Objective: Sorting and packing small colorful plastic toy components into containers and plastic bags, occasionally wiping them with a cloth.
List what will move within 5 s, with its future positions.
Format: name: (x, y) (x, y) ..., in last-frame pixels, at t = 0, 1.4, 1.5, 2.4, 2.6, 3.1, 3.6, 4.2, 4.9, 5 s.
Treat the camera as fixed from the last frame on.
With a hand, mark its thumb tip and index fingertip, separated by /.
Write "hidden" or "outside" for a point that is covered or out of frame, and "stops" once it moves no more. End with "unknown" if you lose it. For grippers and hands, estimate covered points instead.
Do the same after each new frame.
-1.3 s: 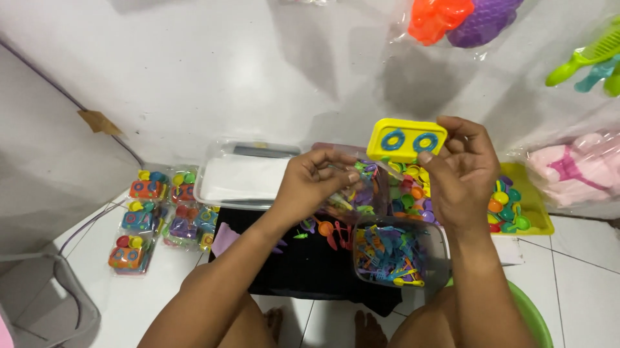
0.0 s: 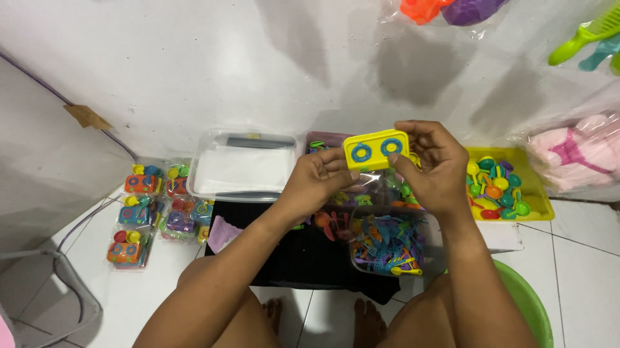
yellow toy stove: (376, 150) (374, 157) (373, 157) (368, 154) (364, 154) (361, 144) (365, 150) (361, 162) (347, 158) (346, 158)
left hand: (360, 175)/(361, 152) (356, 179)/(356, 147) (357, 178)/(356, 150) (353, 166)/(354, 149) (356, 170)/(354, 148) (356, 178)/(355, 150) (348, 176)/(344, 142) (352, 175)/(350, 149) (337, 152)/(338, 137) (334, 150)/(337, 138)
right hand: (390, 158)/(398, 128) (384, 160)/(391, 145) (385, 160)/(391, 144) (383, 154)/(388, 138) (375, 155)/(383, 140) (378, 145)/(385, 133) (380, 151)/(388, 139) (374, 162)/(379, 146) (374, 165)/(376, 134) (375, 165)/(378, 138)

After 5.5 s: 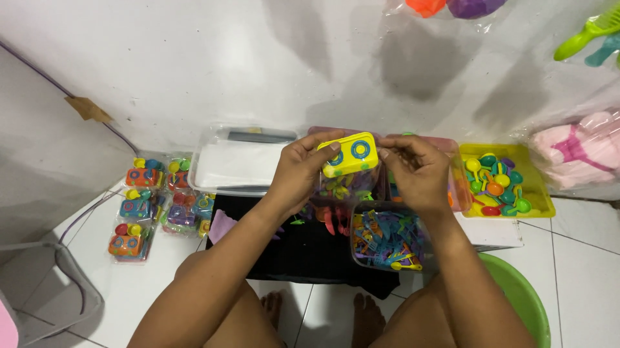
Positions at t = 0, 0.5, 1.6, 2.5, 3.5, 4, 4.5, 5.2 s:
yellow toy stove: (348, 155) (344, 151) (342, 161) (348, 171) (357, 164) (341, 183) (329, 177) (309, 170)
clear plastic bag: (349, 184) (346, 181) (346, 187) (347, 187) (352, 177) (360, 166) (338, 122) (321, 117)
left hand: (337, 147)/(339, 134) (326, 143)/(332, 134) (331, 151)/(333, 142) (344, 161)/(344, 143) (341, 149)/(346, 146) (356, 197)/(353, 146) (315, 138)/(320, 130) (300, 137)/(305, 129)
right hand: (383, 151)/(381, 144) (370, 165)/(375, 145) (367, 175)/(370, 168) (368, 160)/(368, 150) (386, 143)/(384, 140) (388, 141)/(386, 143) (372, 156)/(368, 159) (298, 229)/(301, 235)

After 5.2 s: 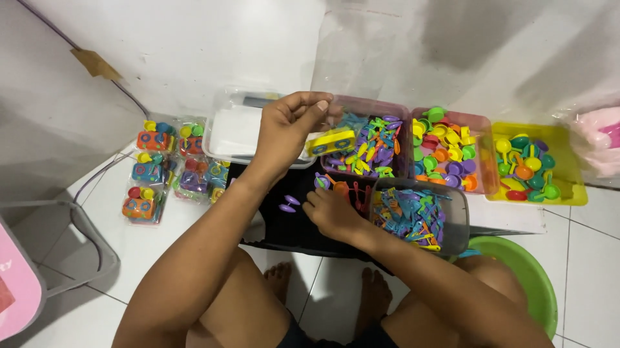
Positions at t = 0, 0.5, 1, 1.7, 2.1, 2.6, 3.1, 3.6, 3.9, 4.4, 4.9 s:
yellow toy stove: (331, 142) (332, 143) (331, 144) (334, 147) (334, 146) (334, 148) (353, 164) stops
clear plastic bag: (351, 82) (355, 82) (361, 83) (364, 86) (362, 86) (364, 92) (385, 127) (386, 127) (387, 126) (385, 127) (380, 109)
small green toy utensils: (319, 202) (319, 202) (319, 202) (306, 209) (308, 216) (357, 171) (449, 82) (445, 84) (449, 74) (435, 91) (412, 107)
left hand: (324, 104)/(330, 95) (324, 105)/(331, 97) (329, 108)/(336, 100) (332, 109)/(340, 100) (330, 107)/(337, 99) (332, 111)/(339, 102) (360, 143)/(367, 139) (359, 144)/(366, 142) (358, 145)/(366, 140) (359, 143)/(368, 139) (353, 128)/(362, 123)
right hand: (312, 204)/(313, 210) (314, 199)/(319, 200) (321, 188)/(326, 185) (311, 213)/(313, 209) (314, 220)/(314, 218) (349, 178)/(351, 168) (435, 103)/(435, 84) (437, 102)/(429, 76) (447, 87)/(432, 74) (432, 90)/(419, 84) (394, 137)/(400, 104)

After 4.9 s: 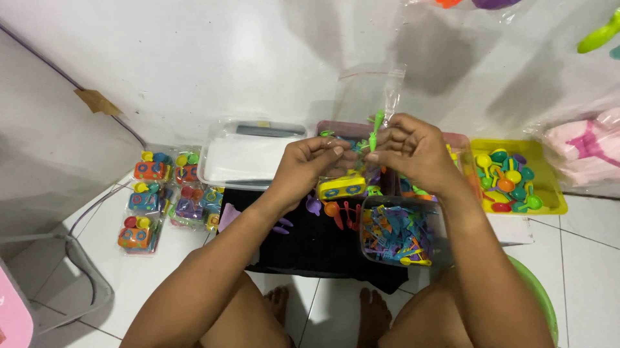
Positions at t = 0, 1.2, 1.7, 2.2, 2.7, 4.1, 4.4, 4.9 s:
yellow toy stove: (342, 187) (367, 195) (360, 188) (358, 184) (356, 190) (364, 175) stops
clear plastic bag: (361, 133) (368, 141) (361, 133) (338, 121) (348, 121) (390, 106) (390, 106) (403, 107)
small green toy utensils: (374, 133) (372, 150) (368, 158) (356, 158) (359, 162) (374, 144) (370, 151) (370, 157)
left hand: (338, 151)/(345, 146) (354, 197)/(366, 193) (350, 186)/(362, 188) (349, 182)/(360, 183) (350, 187)/(362, 188) (367, 182)/(364, 188) stops
right hand: (376, 158)/(378, 128) (389, 143)/(385, 128) (395, 139)/(400, 110) (361, 182)/(363, 137) (364, 177)/(369, 162) (367, 155)/(378, 136) (366, 163)/(378, 142) (386, 140)/(384, 136)

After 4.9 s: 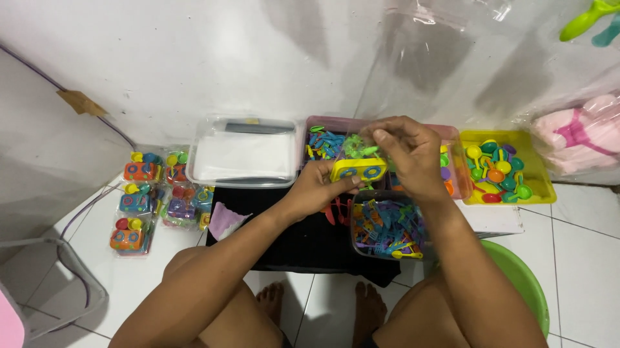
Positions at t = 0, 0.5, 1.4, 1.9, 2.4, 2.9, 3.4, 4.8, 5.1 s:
yellow toy stove: (358, 171) (354, 169) (352, 169) (350, 168) (354, 167) (352, 167) (358, 176) (281, 178) (281, 158)
clear plastic bag: (392, 99) (387, 97) (388, 95) (389, 97) (387, 96) (392, 92) (392, 105) (285, 122) (299, 116)
small purple toy utensils: hidden hidden hidden hidden hidden hidden hidden (275, 224) (288, 226)
left hand: (357, 179)/(358, 182) (356, 178)/(357, 181) (357, 175)/(353, 183) (353, 172)/(351, 181) (354, 173)/(352, 175) (353, 175)/(352, 176) (350, 184)/(352, 178) (269, 125)/(276, 121) (278, 125)/(284, 121)
right hand: (376, 132)/(374, 129) (370, 153)/(374, 143) (368, 153)/(368, 141) (369, 155)/(367, 143) (372, 135)/(371, 129) (365, 142)/(366, 137) (383, 123)/(379, 120) (281, 225)/(276, 222) (284, 232)/(287, 232)

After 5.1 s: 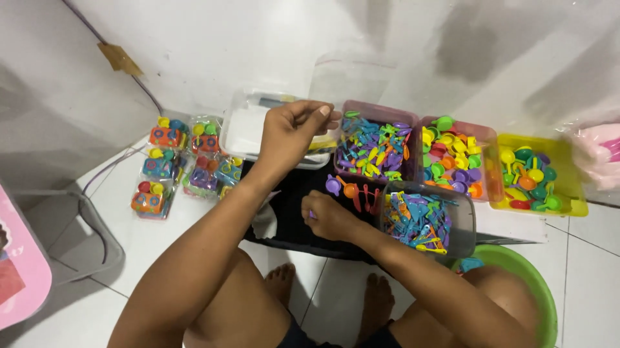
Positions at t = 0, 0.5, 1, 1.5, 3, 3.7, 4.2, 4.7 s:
yellow toy stove: (323, 144) (343, 151) (366, 160) (353, 191) (351, 191) (354, 187) (356, 180) (362, 181)
clear plastic bag: (347, 102) (362, 108) (373, 131) (375, 150) (373, 155) (377, 148) (373, 146) (383, 138)
small purple toy utensils: (312, 214) (369, 149) (388, 153) (400, 148) (407, 126) (403, 151) (394, 152) (396, 147)
left hand: (324, 109)/(330, 106) (345, 125)/(350, 115) (395, 169)/(366, 93) (365, 131)/(364, 126) (372, 136)/(366, 133) (374, 137)/(372, 135) (364, 127)/(360, 123) (365, 122)/(362, 122)
right hand: (306, 219)/(310, 220) (381, 151)/(383, 142) (391, 150)/(397, 153) (405, 156)/(410, 155) (409, 144)/(417, 134) (420, 132)/(425, 125) (424, 326)/(442, 337) (504, 297)/outside

